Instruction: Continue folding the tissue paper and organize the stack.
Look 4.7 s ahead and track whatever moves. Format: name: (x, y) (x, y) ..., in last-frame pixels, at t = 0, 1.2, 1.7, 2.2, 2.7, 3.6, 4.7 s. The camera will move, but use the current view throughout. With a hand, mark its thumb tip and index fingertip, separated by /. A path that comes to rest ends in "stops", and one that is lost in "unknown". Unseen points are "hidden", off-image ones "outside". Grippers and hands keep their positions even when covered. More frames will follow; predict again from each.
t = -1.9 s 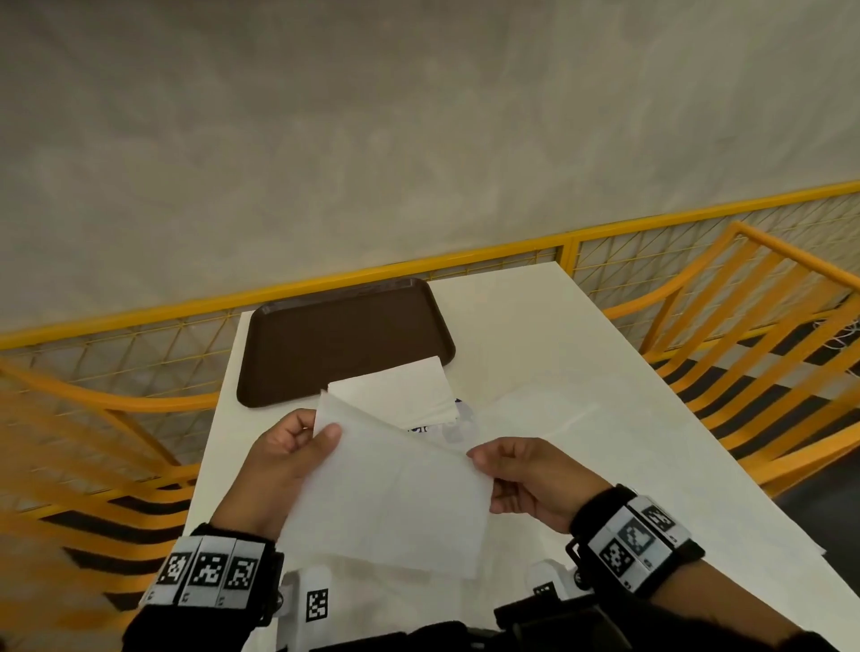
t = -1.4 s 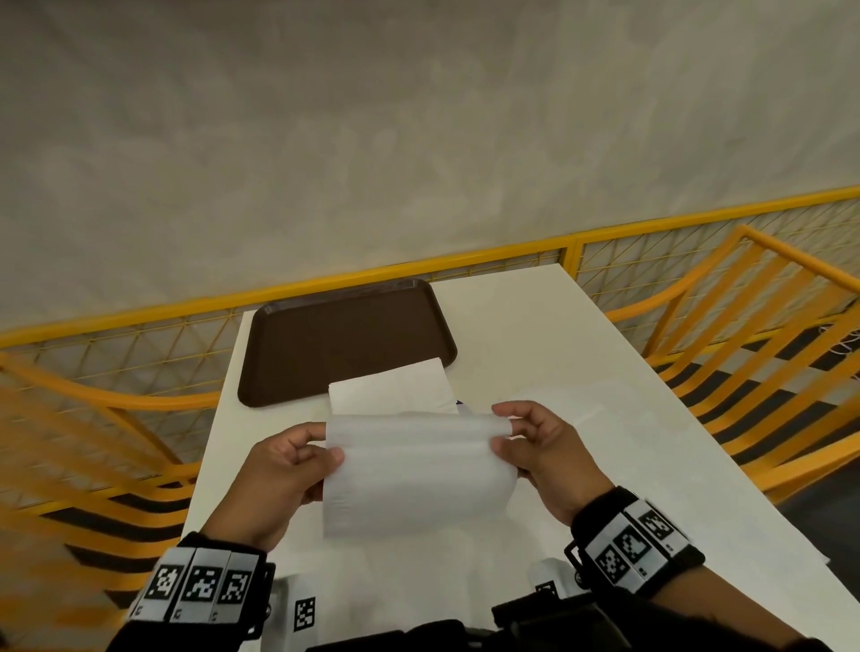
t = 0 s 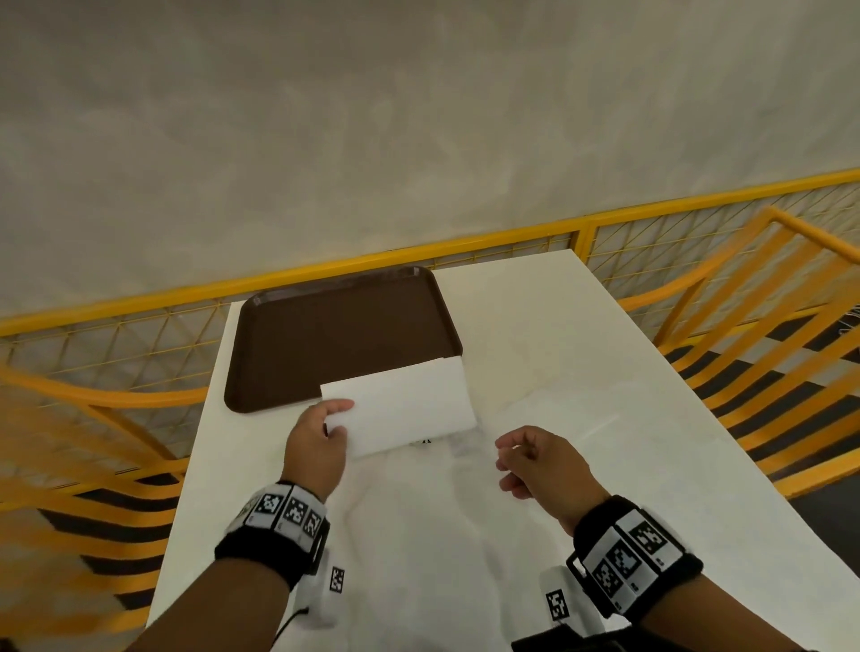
white tissue sheet: hidden (439, 534) (444, 490) (432, 490) (427, 555) (393, 397) (397, 406)
left hand: (336, 426)/(352, 402) (405, 523)/(355, 456) (368, 456)/(381, 447) (338, 452)/(351, 421) (327, 455)/(342, 457) (338, 419)/(347, 381) (382, 618)/(372, 555)
right hand: (506, 453)/(496, 448) (498, 478)/(509, 483) (518, 466)/(509, 445) (534, 432)/(511, 440) (555, 439)/(529, 459) (522, 478)/(518, 476) (446, 483)/(458, 444)

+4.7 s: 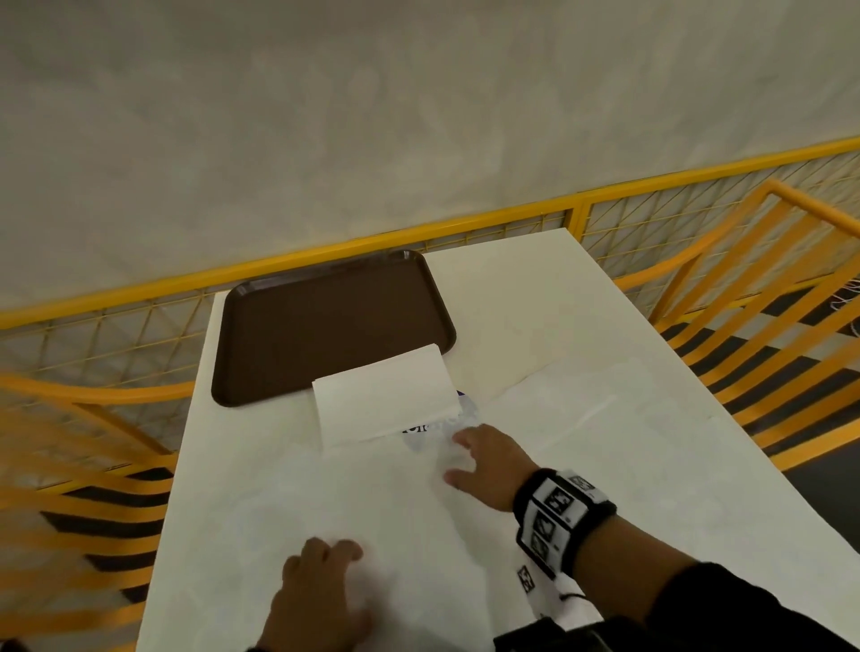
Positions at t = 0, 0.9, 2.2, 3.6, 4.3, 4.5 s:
white tissue sheet: (403, 524) (403, 524) (411, 497) (343, 484) (375, 381) (380, 380)
left hand: (380, 611)/(368, 547) (369, 631)/(337, 541) (340, 450)/(339, 421) (329, 432)/(319, 391) (333, 405)/(334, 417) (335, 402)/(336, 419)
right hand: (442, 472)/(453, 431) (414, 465)/(437, 427) (475, 359)/(468, 355) (426, 500)/(457, 497) (444, 389)/(458, 360) (429, 495)/(440, 471)

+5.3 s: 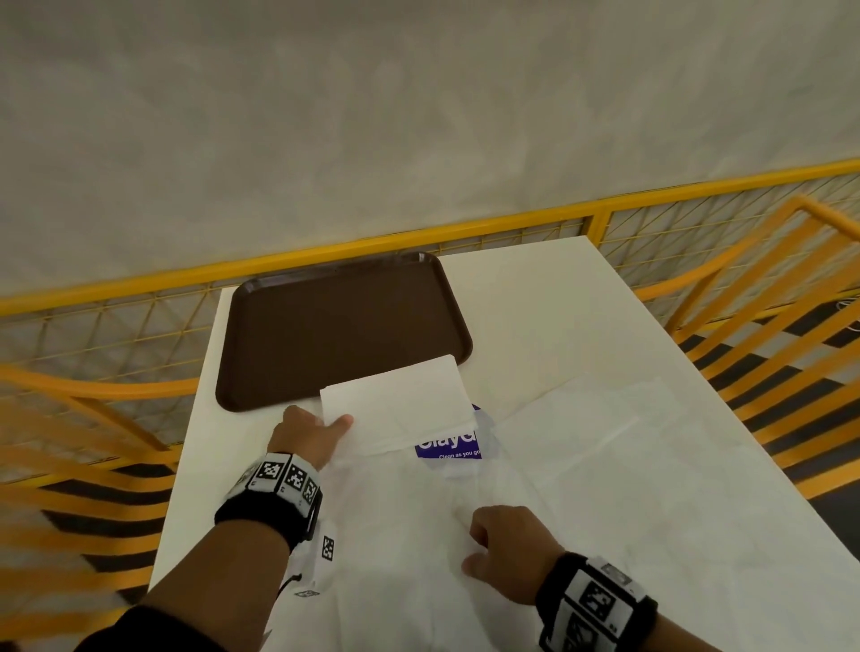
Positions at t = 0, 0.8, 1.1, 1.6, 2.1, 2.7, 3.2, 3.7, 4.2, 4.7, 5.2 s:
white tissue sheet: (437, 544) (539, 535) (474, 504) (454, 540) (478, 561) (447, 576) (372, 475) (386, 472) (438, 484) (414, 400) (396, 398)
left hand: (349, 415)/(315, 424) (377, 462)/(395, 445) (393, 511)/(330, 376) (311, 489)/(271, 347) (359, 502)/(296, 368) (446, 524)/(427, 519) (330, 416)/(356, 388) (342, 414)/(368, 392) (412, 474)/(420, 486) (354, 425)/(340, 416) (350, 437)/(346, 427)
right hand: (463, 561)/(483, 549) (571, 431)/(581, 442) (582, 493)/(589, 472) (608, 520)/(542, 453) (555, 478)/(560, 428) (474, 464)/(463, 461) (432, 537)/(427, 496) (435, 538)/(455, 535) (440, 504)/(466, 399) (474, 384)/(472, 383) (448, 388)/(465, 371)

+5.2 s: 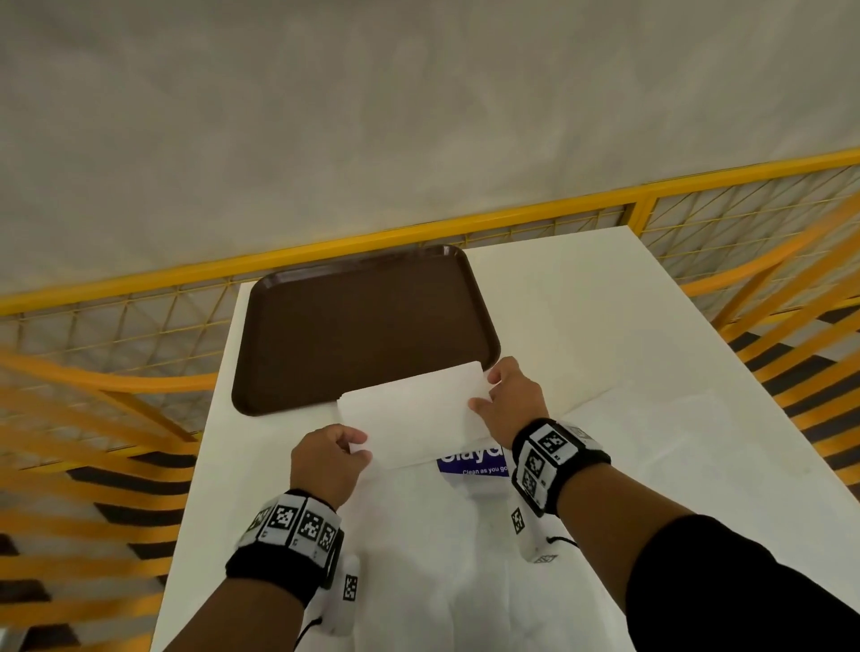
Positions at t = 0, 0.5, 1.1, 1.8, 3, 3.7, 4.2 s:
white tissue sheet: (417, 414) (405, 442) (405, 442) (405, 442) (405, 442) hidden hidden
white tissue sheet: hidden (472, 561) (597, 623) outside (463, 549) (422, 416) (434, 430)
left hand: (368, 448)/(364, 437) (416, 598)/(414, 551) outside/(417, 536) (406, 590)/(434, 555) (379, 532)/(385, 535) (375, 441)/(369, 445) (399, 505)/(374, 503)
right hand: (473, 397)/(492, 380) (493, 519)/(504, 496) (593, 503)/(579, 492) (678, 638)/(637, 582) (579, 526)/(578, 509) (572, 496)/(588, 456) (595, 490)/(586, 478)

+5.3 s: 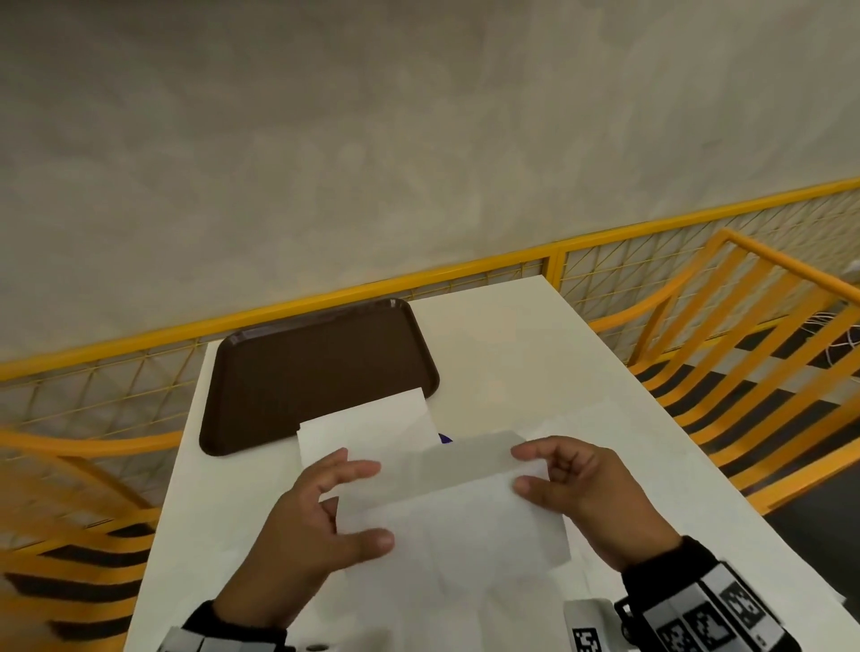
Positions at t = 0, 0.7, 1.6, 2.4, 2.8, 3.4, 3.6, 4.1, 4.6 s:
white tissue sheet: (451, 514) (431, 492) (369, 430) (372, 439) stops
white tissue sheet: hidden hidden (574, 466) (574, 466) (574, 466) (574, 466) (574, 466) (567, 476) (453, 527)
left hand: (400, 554)/(385, 471) (364, 512)/(348, 518) (320, 462)/(301, 442) (355, 571)/(345, 559) (380, 573)/(369, 567) (380, 584)/(372, 578) (382, 595)/(373, 590) (412, 578)/(405, 571) (431, 465)/(442, 447)
right hand: (518, 489)/(512, 454) (501, 480)/(508, 481) (522, 492)/(517, 497) (566, 489)/(591, 479) (571, 487)/(576, 480) (577, 487)/(591, 475) (559, 495)/(596, 468) (562, 491)/(576, 500) (503, 497)/(519, 445)

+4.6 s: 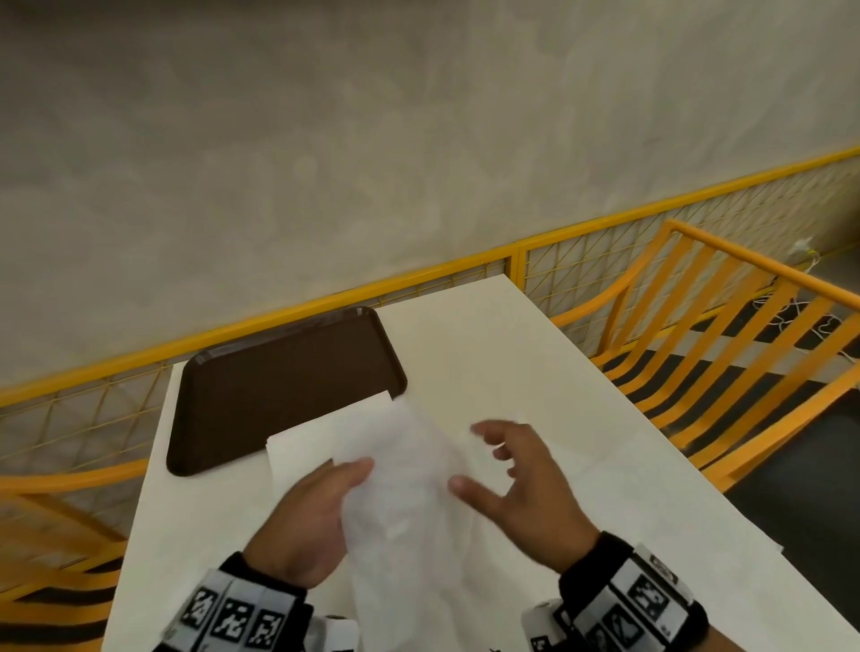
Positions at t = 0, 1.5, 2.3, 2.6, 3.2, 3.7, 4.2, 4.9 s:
white tissue sheet: (410, 518) (379, 463) (392, 516) (329, 442) stops
white tissue sheet: hidden hidden hidden (500, 474) (500, 474) (497, 478) (452, 502) (363, 515)
left hand: (382, 459)/(398, 443) (272, 464)/(280, 451) (309, 535)/(318, 489) (269, 480)/(276, 437) (288, 480)/(276, 459) (316, 604)/(320, 600) (389, 525)/(357, 442) (303, 497)/(298, 465)
right hand: (452, 482)/(470, 433) (467, 433)/(460, 432) (468, 483)/(471, 451) (505, 500)/(505, 499) (543, 473)/(568, 448) (523, 487)/(534, 477) (480, 462)/(473, 461) (449, 460)/(434, 439)

